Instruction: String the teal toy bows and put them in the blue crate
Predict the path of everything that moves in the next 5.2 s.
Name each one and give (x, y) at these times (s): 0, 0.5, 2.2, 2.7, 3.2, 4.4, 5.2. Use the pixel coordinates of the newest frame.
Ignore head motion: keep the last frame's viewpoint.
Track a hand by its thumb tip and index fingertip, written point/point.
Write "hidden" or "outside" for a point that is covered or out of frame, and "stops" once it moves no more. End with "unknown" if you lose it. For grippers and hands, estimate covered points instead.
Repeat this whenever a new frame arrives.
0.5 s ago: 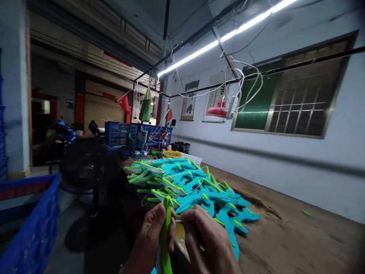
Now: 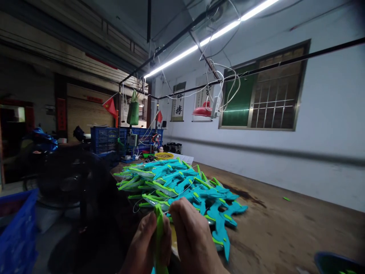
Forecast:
teal toy bow with green limbs: (160, 247) (164, 242) hidden (185, 221) (182, 245) (181, 246) (180, 243)
left hand: (156, 211)/(161, 226) (157, 214)/(161, 218) unknown

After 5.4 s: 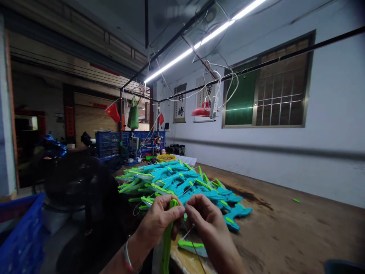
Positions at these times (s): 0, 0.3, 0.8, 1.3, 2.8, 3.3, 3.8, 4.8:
teal toy bow with green limbs: (166, 247) (165, 250) (164, 251) (163, 253) (181, 193) (184, 195) (200, 193) (206, 183)
white bowstring: (194, 247) (188, 248) (188, 226) hidden hidden hidden hidden hidden
left hand: (185, 206)/(180, 213) (183, 206)/(180, 213) (180, 206)/(176, 215) (179, 204)/(177, 213) (143, 178)/(144, 178) unknown
right hand: (183, 203)/(188, 210) (184, 208)/(184, 215) (186, 210)/(183, 220) (182, 213)/(177, 212) unknown

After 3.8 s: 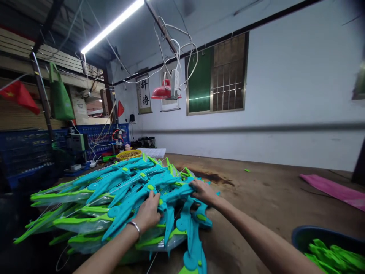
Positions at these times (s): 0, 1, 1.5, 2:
teal toy bow with green limbs: (165, 196) (169, 183) (164, 184) (160, 187)
left hand: (160, 215)/(163, 198) (159, 198)/(161, 183) (187, 171)/(186, 170) unknown
right hand: (189, 192)/(190, 187) (183, 177)/(182, 174) (176, 174)/(175, 175) (177, 177)/(179, 175)

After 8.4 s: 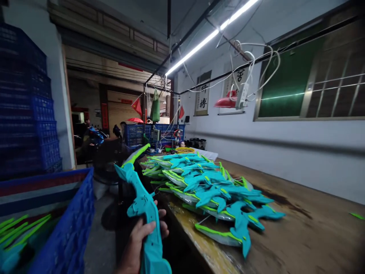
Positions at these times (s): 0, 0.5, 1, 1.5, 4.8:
teal toy bow with green limbs: (148, 217) (191, 234) (246, 256) (225, 255) hidden
small green plastic clip: hidden hidden outside (249, 262) (225, 253)

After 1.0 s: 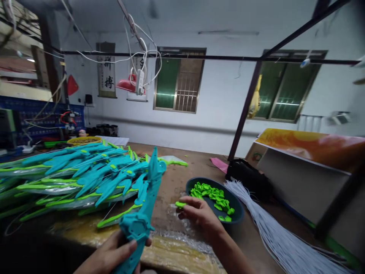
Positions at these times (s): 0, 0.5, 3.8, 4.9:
teal toy bow with green limbs: (137, 225) (114, 248) hidden (102, 249)
small green plastic clip: (180, 205) (130, 238) (114, 245) (113, 248)
left hand: (137, 238)/(145, 242) (116, 249)/(134, 245) unknown
right hand: (182, 207)/(179, 202) (133, 239)/(129, 225) (112, 253)/(118, 227) (118, 242)/(121, 249)

